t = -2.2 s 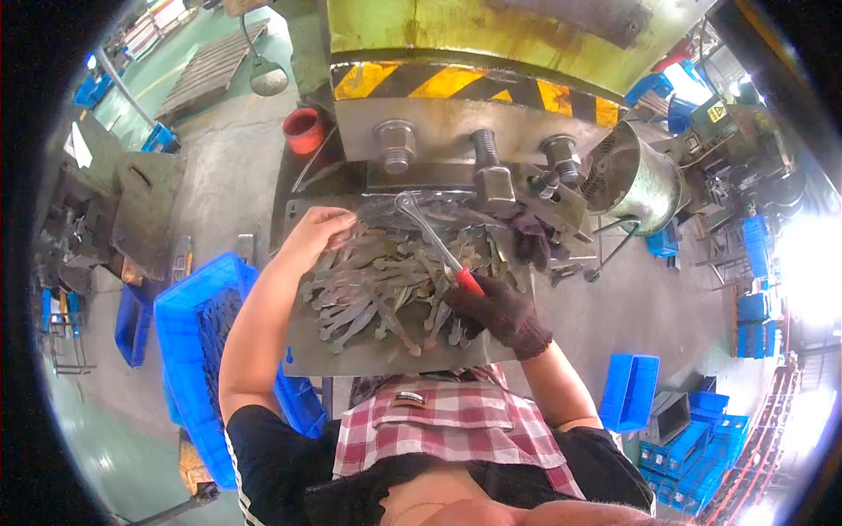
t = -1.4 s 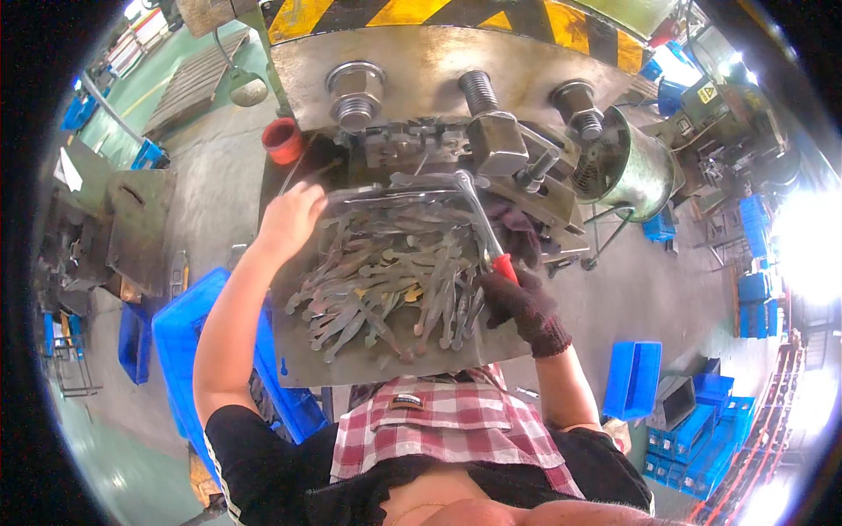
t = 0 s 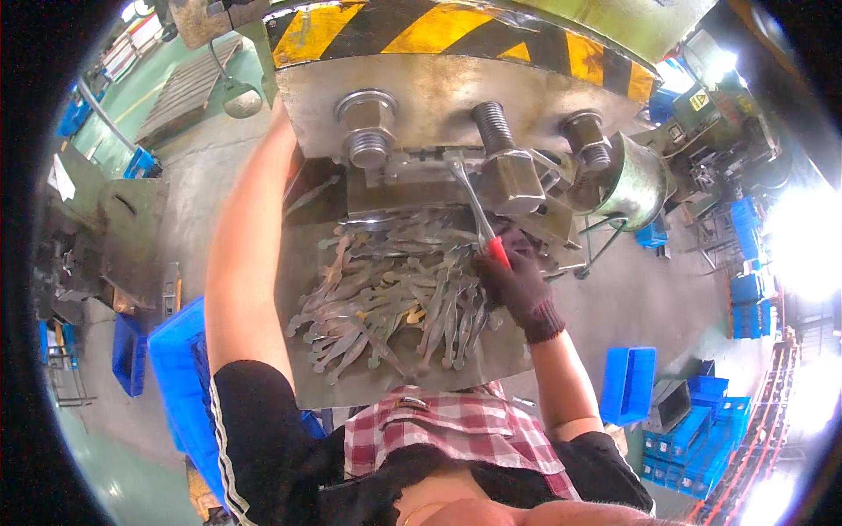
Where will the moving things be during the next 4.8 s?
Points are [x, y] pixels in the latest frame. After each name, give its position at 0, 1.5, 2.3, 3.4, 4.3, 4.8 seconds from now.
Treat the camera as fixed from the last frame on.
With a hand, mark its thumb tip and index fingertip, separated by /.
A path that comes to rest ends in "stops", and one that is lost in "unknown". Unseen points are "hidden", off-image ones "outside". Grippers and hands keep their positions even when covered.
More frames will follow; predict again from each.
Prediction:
red-handled magnetic pickup tool: [479, 214] [460, 268] [484, 252] [501, 254] [452, 181] [427, 272]
flat metal blank: [432, 163] hidden [422, 146] hidden hidden hidden
flat metal blank: hidden [414, 228] [444, 207] hidden [422, 144] [409, 148]
flat metal blank: hidden hidden [383, 222] [412, 155] [312, 218] [369, 233]
left hand: [292, 136]/[288, 140] [360, 229]/[359, 217] [357, 237]/[353, 228] [391, 157]/[390, 154] [287, 236]/[289, 232] [336, 248]/[339, 239]
right hand: [481, 258]/[481, 265] [468, 316]/[468, 316] [486, 297]/[481, 301] [503, 300]/[500, 303] [455, 214]/[468, 223] [452, 317]/[444, 318]

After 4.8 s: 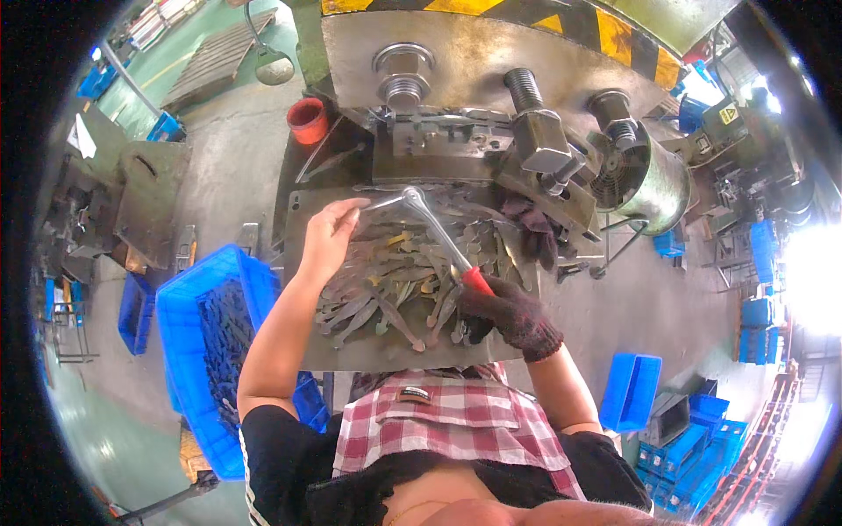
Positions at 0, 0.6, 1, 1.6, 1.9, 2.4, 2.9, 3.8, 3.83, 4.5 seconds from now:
red-handled magnetic pickup tool: [447, 243] [480, 245] [489, 232] [513, 216] [512, 187] [485, 155] [470, 228] [487, 229] [487, 229] [504, 221]
flat metal blank: [392, 200] [436, 198] [450, 187] [475, 160] [476, 134] [460, 127] [446, 121] hidden hidden hidden
flat metal blank: hidden hidden [391, 193] [374, 181] [365, 174] [348, 162] [383, 194] [451, 185] [451, 184] [468, 170]
left hand: [357, 212]/[361, 204] [360, 190]/[366, 181] [360, 203]/[363, 196] [428, 126]/[424, 123] [361, 114]/[356, 118] [330, 175]/[326, 175] [356, 201]/[361, 204] [354, 215]/[349, 213] [352, 211]/[347, 208] [385, 113]/[383, 116]
right hand: [468, 291]/[460, 293] [490, 287]/[483, 292] [497, 277]/[489, 282] [520, 262]/[513, 270] [514, 228]/[509, 231] [482, 196]/[489, 201] [487, 267]/[487, 268] [492, 271]/[486, 275] [492, 271]/[486, 274] [510, 260]/[499, 268]

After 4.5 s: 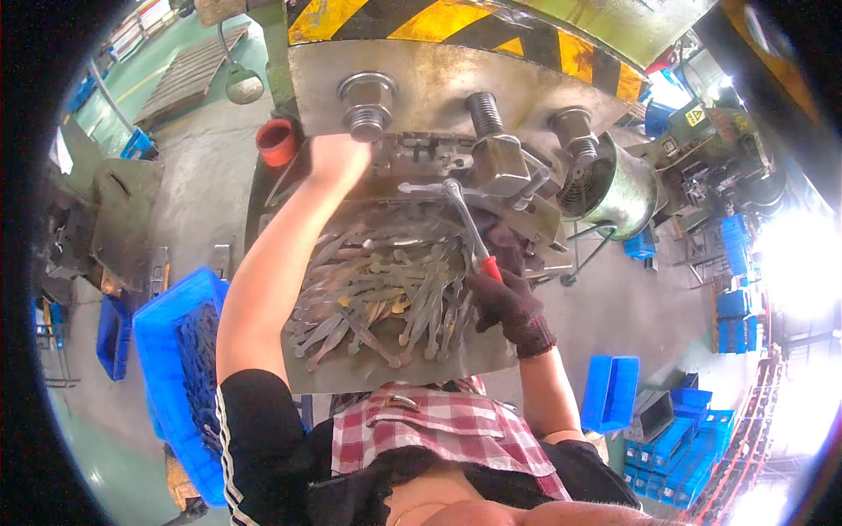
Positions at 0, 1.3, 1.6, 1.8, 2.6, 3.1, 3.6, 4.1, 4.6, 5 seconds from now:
red-handled magnetic pickup tool: [475, 237] [430, 259] [458, 245] [462, 246] [475, 209] [452, 181] [464, 180] [433, 255] [478, 255] [484, 244]
flat metal blank: [439, 188] [414, 138] hidden hidden hidden hidden hidden hidden hidden hidden
flat metal blank: hidden [389, 209] [424, 198] [426, 197] [442, 155] [423, 140] [431, 138] [417, 139] hidden hidden
flat metal blank: hidden hidden hidden [393, 208] [357, 192] [330, 180] [332, 196] [389, 210] [405, 189] [418, 173]
flat metal blank: hidden hidden hidden hidden hidden hidden hidden hidden [411, 236] [383, 189]
left hand: [359, 132]/[356, 135] [356, 211]/[358, 224] [372, 210]/[368, 201] [369, 231]/[367, 218] [349, 130]/[340, 128] [308, 196]/[306, 194] [309, 213]/[307, 212] [354, 211]/[357, 224] [374, 243]/[379, 232] [358, 194]/[350, 194]
right hand: [482, 275]/[471, 283] [442, 300]/[438, 297] [459, 291]/[457, 292] [467, 289]/[463, 290] [473, 245]/[473, 254] [449, 223]/[458, 229] [462, 224]/[466, 234] [445, 303]/[442, 305] [483, 293]/[472, 296] [485, 279]/[477, 282]

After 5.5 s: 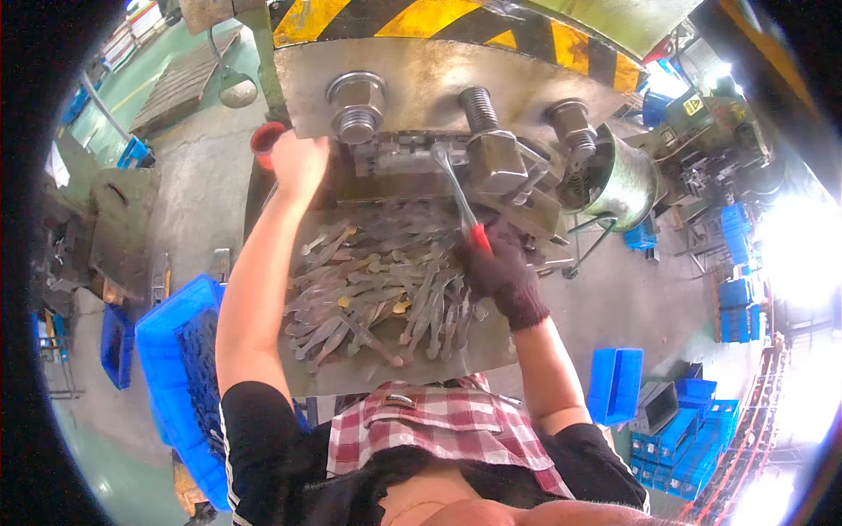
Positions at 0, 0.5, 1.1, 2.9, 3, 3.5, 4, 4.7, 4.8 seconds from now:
red-handled magnetic pickup tool: [464, 205] [446, 175] [447, 166] [473, 239] [468, 236] [444, 173] [457, 192] [424, 253] [443, 240]
flat metal blank: [424, 153] [415, 139] [408, 137] hidden hidden hidden hidden hidden hidden
flat metal blank: [340, 184] [306, 178] [345, 200] [437, 193] [433, 192] [419, 164] [407, 139] hidden hidden
flat metal blank: hidden hidden hidden [384, 157] [398, 145] [310, 157] [343, 194] [382, 215] [406, 197]
left hand: [322, 123]/[317, 126] [285, 201]/[281, 202] [320, 218]/[318, 218] [357, 164]/[355, 158] [374, 149]/[373, 142] [284, 176]/[283, 168] [305, 207]/[313, 204] [342, 234]/[350, 217] [329, 216]/[329, 196]
right hand: [463, 247]/[468, 252] [441, 217]/[449, 219] [447, 201]/[452, 210] [478, 277]/[470, 280] [477, 275]/[468, 276] [444, 209]/[452, 212] [454, 234]/[457, 240] [446, 295]/[437, 302] [454, 286]/[447, 292]

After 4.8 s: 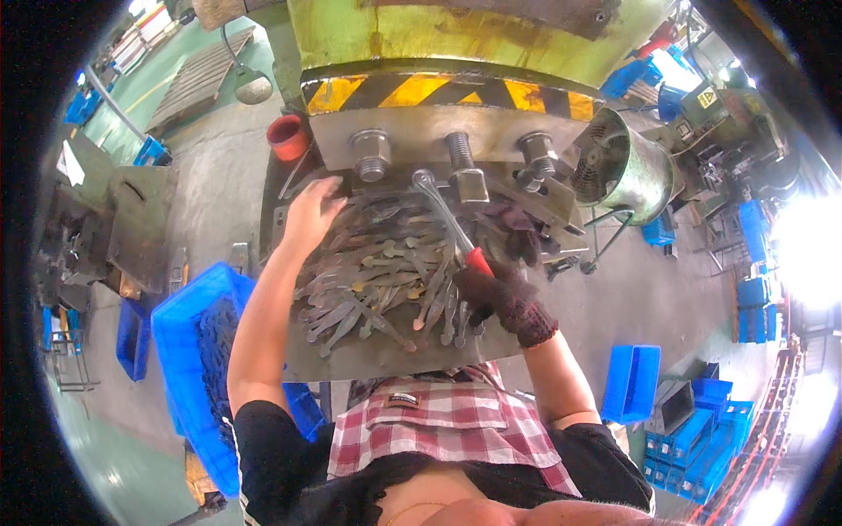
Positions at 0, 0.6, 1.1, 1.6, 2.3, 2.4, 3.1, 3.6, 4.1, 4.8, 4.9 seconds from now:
red-handled magnetic pickup tool: [454, 227] [483, 212] [455, 159] [457, 165] [440, 232] [440, 233] [475, 214] [458, 158] [464, 164] [459, 169] [454, 207]
flat metal blank: [416, 184] [449, 162] [435, 143] [422, 128] hidden hidden hidden hidden hidden hidden hidden
flat metal blank: hidden [414, 141] [315, 148] [331, 178] [396, 192] [397, 193] [437, 166] [436, 145] [435, 128] [422, 127] [431, 127]
flat metal blank: hidden hidden hidden hidden hidden hidden hidden [321, 148] [325, 180] [332, 195] [346, 194]
left hand: [341, 205]/[341, 186] [387, 147]/[386, 143] [304, 157]/[300, 151] [310, 198]/[308, 195] [323, 221]/[318, 215] [324, 233]/[315, 223] [391, 143]/[383, 145] [305, 164]/[301, 168] [306, 200]/[303, 198] [312, 214]/[312, 213] [319, 212]/[323, 213]
right hand: [465, 274]/[458, 281] [492, 258]/[483, 263] [454, 194]/[463, 198] [451, 208]/[460, 210] [446, 279]/[446, 282] [449, 278]/[449, 282] [482, 263]/[477, 268] [459, 193]/[466, 206] [452, 208]/[463, 211] [460, 216]/[466, 220] [459, 253]/[458, 254]

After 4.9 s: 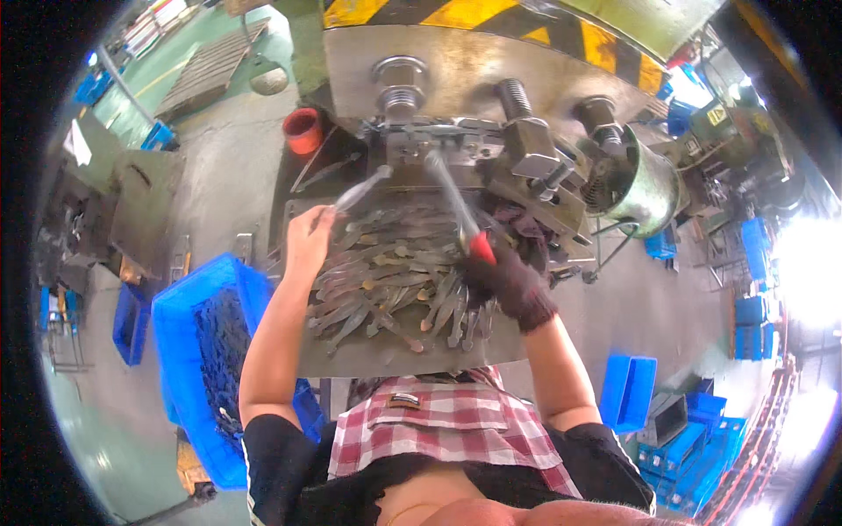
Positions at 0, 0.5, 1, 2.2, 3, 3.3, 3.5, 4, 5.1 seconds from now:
red-handled magnetic pickup tool: [462, 210] [431, 244] [469, 231] [463, 163] [447, 233] [451, 232] [458, 231] [489, 221] [454, 170]
flat metal blank: [355, 193] [388, 206] [433, 187] [439, 128] hidden hidden hidden hidden hidden
flat metal blank: hidden hidden [376, 209] [346, 170] [404, 195] [409, 191] [417, 190] [449, 173] [430, 132]
flat metal blank: hidden hidden hidden hidden hidden hidden hidden [381, 175] [335, 172]
left hand: [328, 210]/[331, 211] [352, 219]/[346, 201] [354, 215]/[348, 208] [321, 191]/[317, 191] [336, 244]/[324, 235] [348, 251]/[334, 243] [335, 261]/[323, 249] [350, 176]/[345, 168] [315, 193]/[311, 191]
right hand: [465, 256]/[463, 257] [451, 284]/[443, 291] [479, 272]/[475, 271] [457, 199]/[466, 199] [458, 277]/[455, 284] [456, 274]/[455, 279] [465, 274]/[464, 284] [494, 260]/[487, 265] [448, 204]/[451, 206]

